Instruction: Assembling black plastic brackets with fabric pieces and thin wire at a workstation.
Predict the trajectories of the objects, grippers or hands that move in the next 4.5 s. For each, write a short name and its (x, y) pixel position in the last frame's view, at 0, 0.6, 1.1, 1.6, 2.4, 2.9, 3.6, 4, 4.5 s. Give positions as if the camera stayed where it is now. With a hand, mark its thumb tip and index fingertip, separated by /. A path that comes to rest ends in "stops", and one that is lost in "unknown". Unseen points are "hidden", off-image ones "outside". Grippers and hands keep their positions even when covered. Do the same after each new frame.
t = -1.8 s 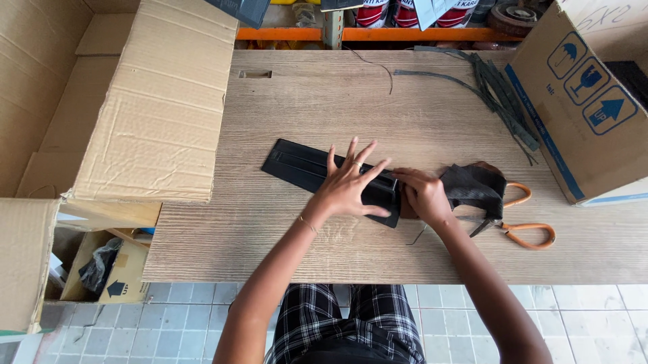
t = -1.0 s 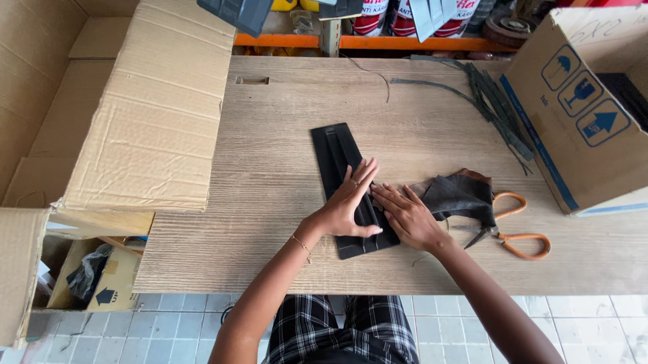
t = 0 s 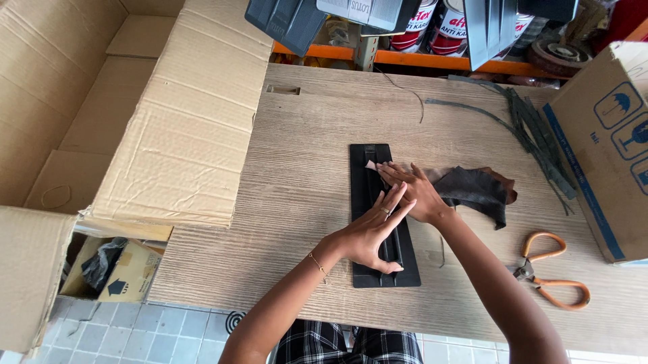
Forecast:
thin grey-green wire tie: hidden hidden hidden (557, 182) (405, 200) (408, 232) (414, 238) (399, 237) (381, 232)
left hand: (400, 273)/(413, 196) (397, 274)/(415, 200) (407, 276)/(421, 228) (464, 244)/(469, 225) (409, 202)/(419, 217) (417, 228)/(417, 241) (362, 242)/(364, 231) (369, 239)/(368, 226) (360, 221)/(360, 218)
right hand: (385, 194)/(379, 169) (397, 156)/(400, 136) (537, 178)/(539, 171) (551, 184)/(554, 183) (441, 217)/(437, 210) (415, 190)/(405, 186) (395, 231)/(391, 227) (385, 235)/(379, 234) (396, 235)/(391, 232)

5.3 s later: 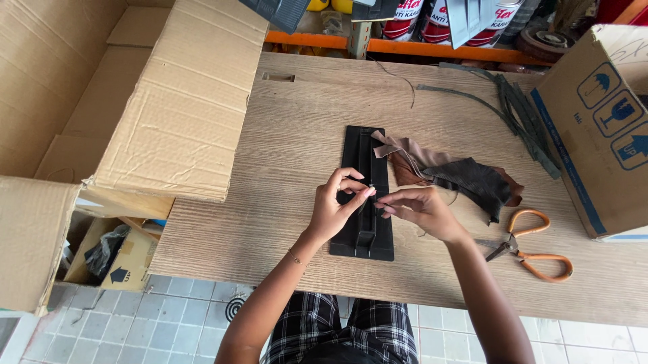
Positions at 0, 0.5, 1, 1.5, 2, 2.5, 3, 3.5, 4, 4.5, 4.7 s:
left hand: (370, 191)/(362, 177) (370, 185)/(356, 172) (376, 180)/(361, 166) (369, 178)/(360, 161) (368, 203)/(369, 196) (372, 204)/(374, 199) (377, 211)/(380, 203) (379, 203)/(380, 200) (380, 209)/(381, 210) (383, 207)/(377, 201) (380, 205)/(377, 201)
right hand: (390, 211)/(381, 199) (375, 203)/(371, 196) (374, 195)/(371, 190) (372, 195)/(372, 192) (373, 195)/(371, 190) (378, 195)/(371, 187) (377, 189)/(376, 187) (382, 199)/(383, 175) (400, 205)/(390, 198) (385, 188)/(394, 210) (399, 205)/(405, 193)

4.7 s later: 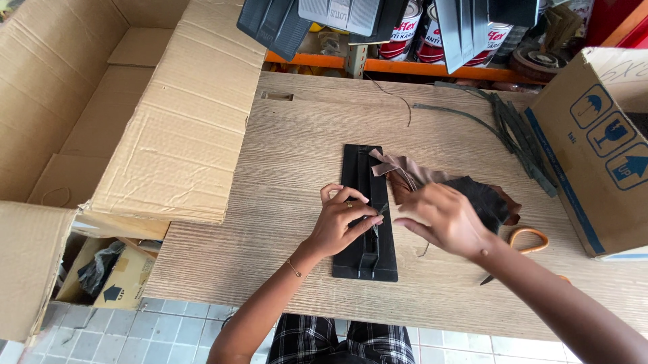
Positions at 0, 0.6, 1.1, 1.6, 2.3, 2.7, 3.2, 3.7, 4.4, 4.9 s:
right hand: (399, 224)/(405, 212) (392, 217)/(386, 211) (388, 217)/(397, 209) (391, 219)/(383, 210) (392, 224)/(380, 211) (380, 223)/(385, 218) (393, 225)/(376, 210) (384, 219)/(390, 216) (382, 226)/(389, 221) (382, 220)/(371, 212)

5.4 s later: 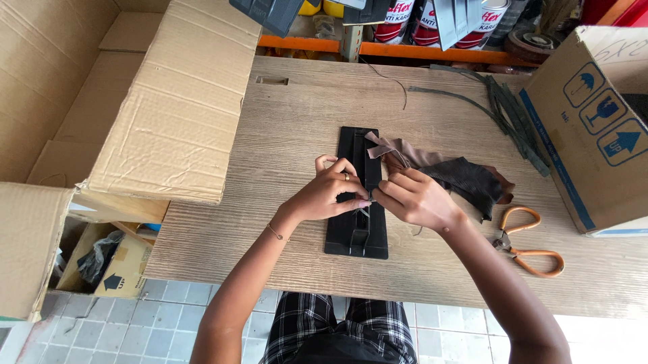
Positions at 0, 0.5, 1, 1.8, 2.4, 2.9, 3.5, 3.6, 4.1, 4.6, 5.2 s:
left hand: (367, 209)/(364, 203) (367, 205)/(362, 199) (361, 195)/(356, 188) (361, 203)/(352, 198) (363, 204)/(352, 197) (361, 204)/(358, 198) (364, 214)/(359, 210) (364, 215)/(360, 210) (370, 218)/(365, 212) (367, 208)/(365, 202) (364, 213)/(358, 210)
right hand: (386, 198)/(376, 191) (368, 216)/(365, 216) (353, 204)/(356, 199) (354, 204)/(357, 183) (364, 209)/(373, 196) (365, 210)/(361, 206) (373, 211)/(368, 196) (374, 212)/(371, 199) (370, 201)/(375, 209) (365, 222)/(377, 223) (369, 209)/(367, 201)

